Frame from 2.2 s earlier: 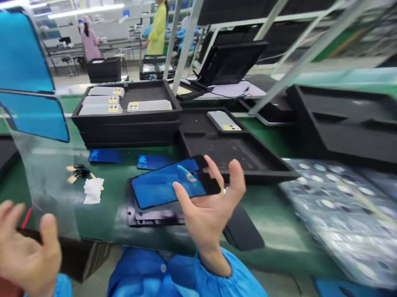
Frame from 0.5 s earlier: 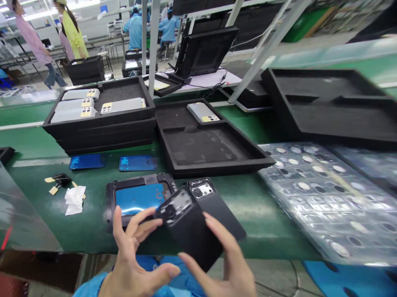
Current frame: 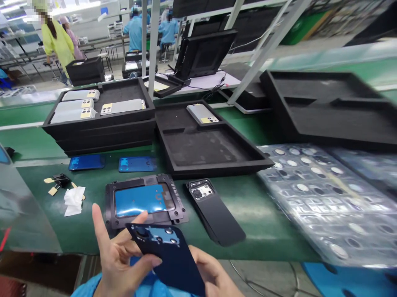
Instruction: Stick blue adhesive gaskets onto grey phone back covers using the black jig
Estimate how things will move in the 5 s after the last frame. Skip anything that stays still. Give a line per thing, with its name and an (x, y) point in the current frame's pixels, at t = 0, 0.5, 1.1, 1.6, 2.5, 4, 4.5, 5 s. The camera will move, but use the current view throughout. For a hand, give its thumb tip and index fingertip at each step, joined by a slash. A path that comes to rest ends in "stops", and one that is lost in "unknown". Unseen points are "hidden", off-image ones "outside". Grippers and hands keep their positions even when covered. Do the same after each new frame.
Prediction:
grey phone back cover: (167, 257) (162, 261) (154, 204) (151, 203) stops
left hand: (154, 251)/(85, 211) (126, 232)/(105, 200) (111, 193)/(109, 187) (120, 198)/(113, 192) (121, 202)/(112, 193) (121, 201)/(114, 198) (121, 200)/(114, 194) (122, 199)/(115, 195)
right hand: (208, 293)/(189, 278) outside/(179, 259) (170, 213)/(166, 195) (166, 210)/(162, 194) (170, 214)/(166, 199) (164, 212)/(157, 199) (164, 210)/(156, 193) (163, 212)/(152, 194)

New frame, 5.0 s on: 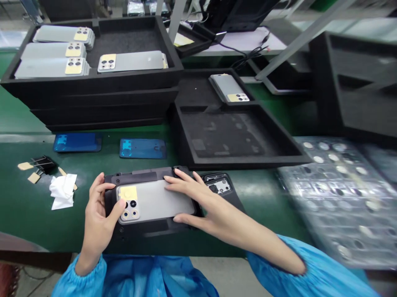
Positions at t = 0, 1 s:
right hand: (174, 212)/(161, 190) (178, 224)/(185, 193)

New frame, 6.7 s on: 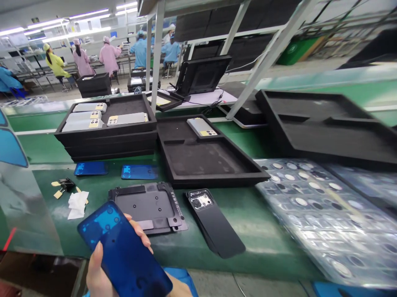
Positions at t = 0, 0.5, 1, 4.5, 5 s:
blue adhesive gasket: (124, 252) (125, 251) (146, 250) hidden hidden
grey phone back cover: (124, 252) (125, 251) (143, 248) hidden hidden
left hand: (99, 240)/(123, 221) (80, 240)/(130, 217) unknown

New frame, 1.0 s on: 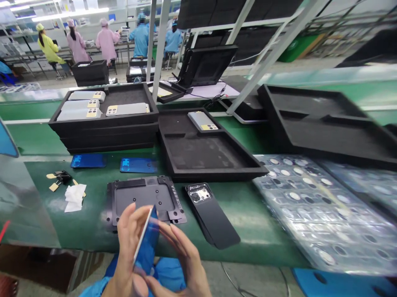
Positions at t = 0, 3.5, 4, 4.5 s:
long clear sheet of blue gaskets: (14, 181) (14, 181) (14, 181) outside

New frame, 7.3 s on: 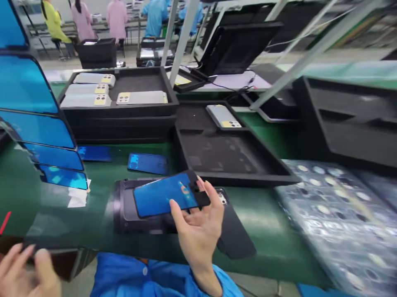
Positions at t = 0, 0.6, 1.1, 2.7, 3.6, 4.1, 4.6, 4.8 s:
grey phone back cover: (234, 226) (234, 226) (227, 216) (202, 249) (162, 200) (160, 201) stops
blue adhesive gasket: (169, 195) (155, 201) (156, 201) (156, 201) hidden hidden hidden hidden
left hand: (45, 249)/(25, 242) (143, 221)/(143, 201) (143, 216)/(145, 200) (124, 228)/(99, 192) (133, 194)/(111, 173) (132, 197)/(112, 176) (131, 198)/(116, 179) (130, 198)/(116, 179)
right hand: (175, 199)/(204, 180) (202, 215)/(204, 200) (220, 224)/(236, 212) outside/(196, 239) (182, 215)/(176, 202) stops

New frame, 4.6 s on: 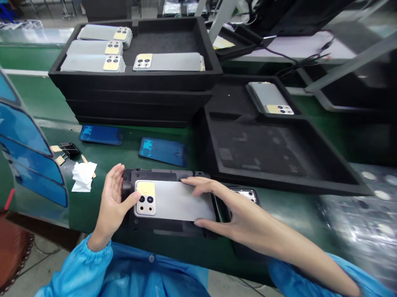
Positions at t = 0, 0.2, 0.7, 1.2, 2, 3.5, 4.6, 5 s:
grey phone back cover: (174, 200) (174, 201) (174, 201) (173, 202) (168, 199) (165, 202) (168, 252) (145, 242)
blue adhesive gasket: hidden hidden hidden hidden hidden hidden (163, 236) (138, 225)
left hand: (139, 190)/(121, 165) (138, 190)/(121, 166) (141, 192)/(131, 171) (140, 192)/(132, 174) (137, 190)/(133, 176) (133, 193)/(130, 177) outside/(127, 206) (97, 189)/(157, 197)
right hand: (196, 215)/(192, 201) (196, 215)/(191, 200) (194, 214)/(188, 199) (194, 215)/(188, 200) (167, 226)/(168, 187) (193, 207)/(189, 184) (221, 276)/outside unknown

